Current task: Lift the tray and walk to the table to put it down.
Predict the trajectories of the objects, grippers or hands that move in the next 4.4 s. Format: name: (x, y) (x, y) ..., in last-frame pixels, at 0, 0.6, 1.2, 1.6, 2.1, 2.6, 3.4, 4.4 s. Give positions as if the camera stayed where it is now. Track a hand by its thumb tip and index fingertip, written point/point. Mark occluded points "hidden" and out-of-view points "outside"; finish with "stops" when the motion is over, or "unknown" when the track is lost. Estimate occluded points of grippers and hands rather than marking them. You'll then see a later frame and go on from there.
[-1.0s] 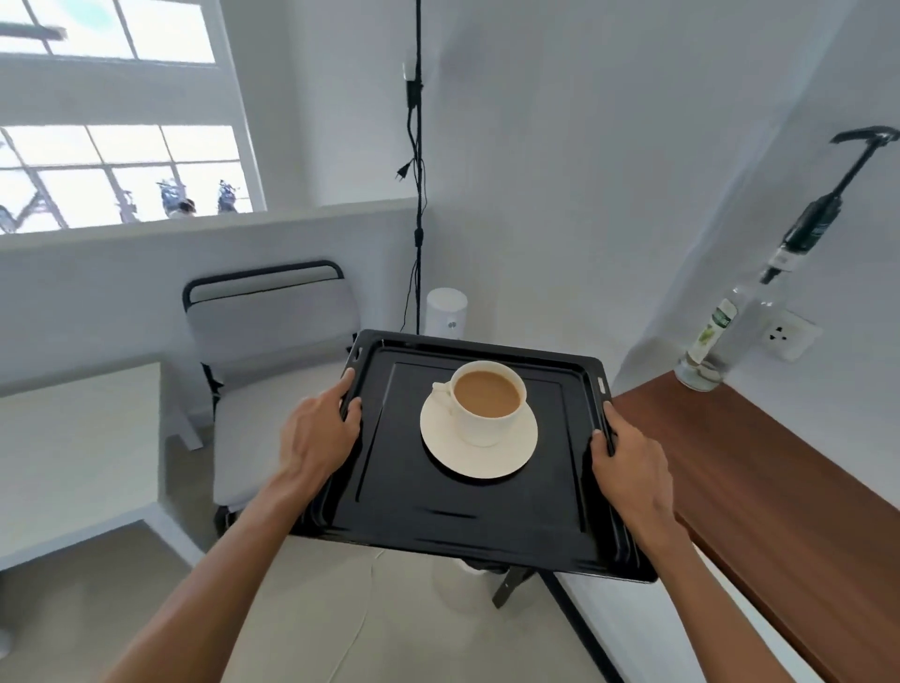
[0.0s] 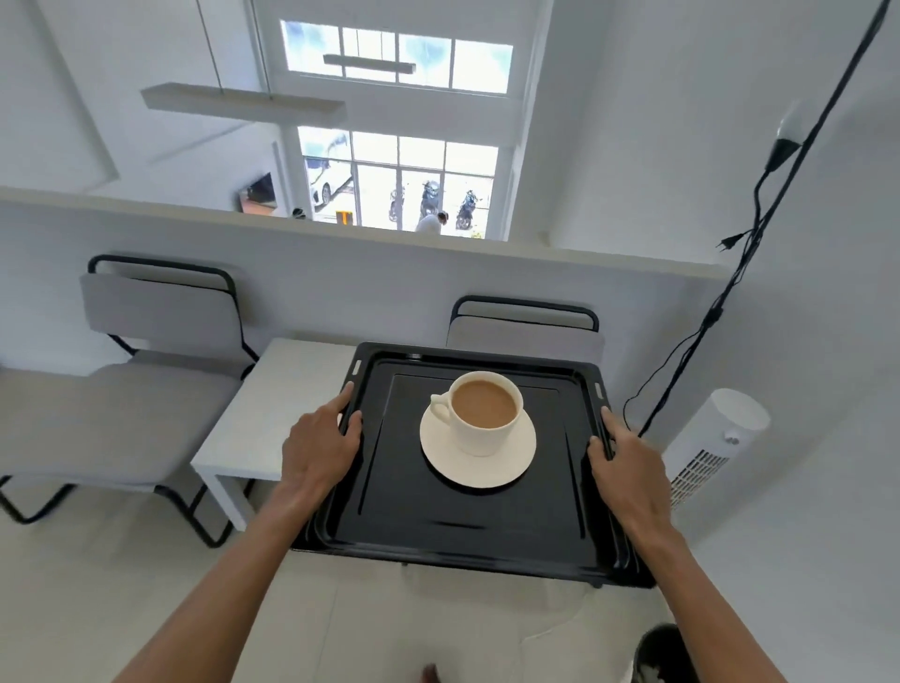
black rectangular tray: (475, 462) (374, 379) (321, 323) (298, 310) (304, 328) (311, 374) (321, 391) (327, 385)
white coffee cup: (482, 413) (378, 341) (325, 294) (306, 286) (311, 314) (317, 363) (328, 380) (333, 374)
white saucer: (478, 441) (375, 363) (322, 312) (300, 300) (307, 322) (314, 369) (324, 386) (329, 380)
left hand: (357, 408)/(348, 379) (272, 342)/(265, 321) (231, 291)/(230, 277) (225, 279)/(224, 267) (246, 310)/(245, 298) (261, 356)/(261, 346) (277, 375)/(277, 365) (283, 370)/(283, 359)
right hand: (596, 437)/(607, 405) (468, 353)/(479, 331) (403, 303)/(414, 287) (373, 296)/(386, 282) (367, 319)/(378, 307) (366, 369)/(375, 359) (372, 386)/(380, 377) (376, 381)/(384, 372)

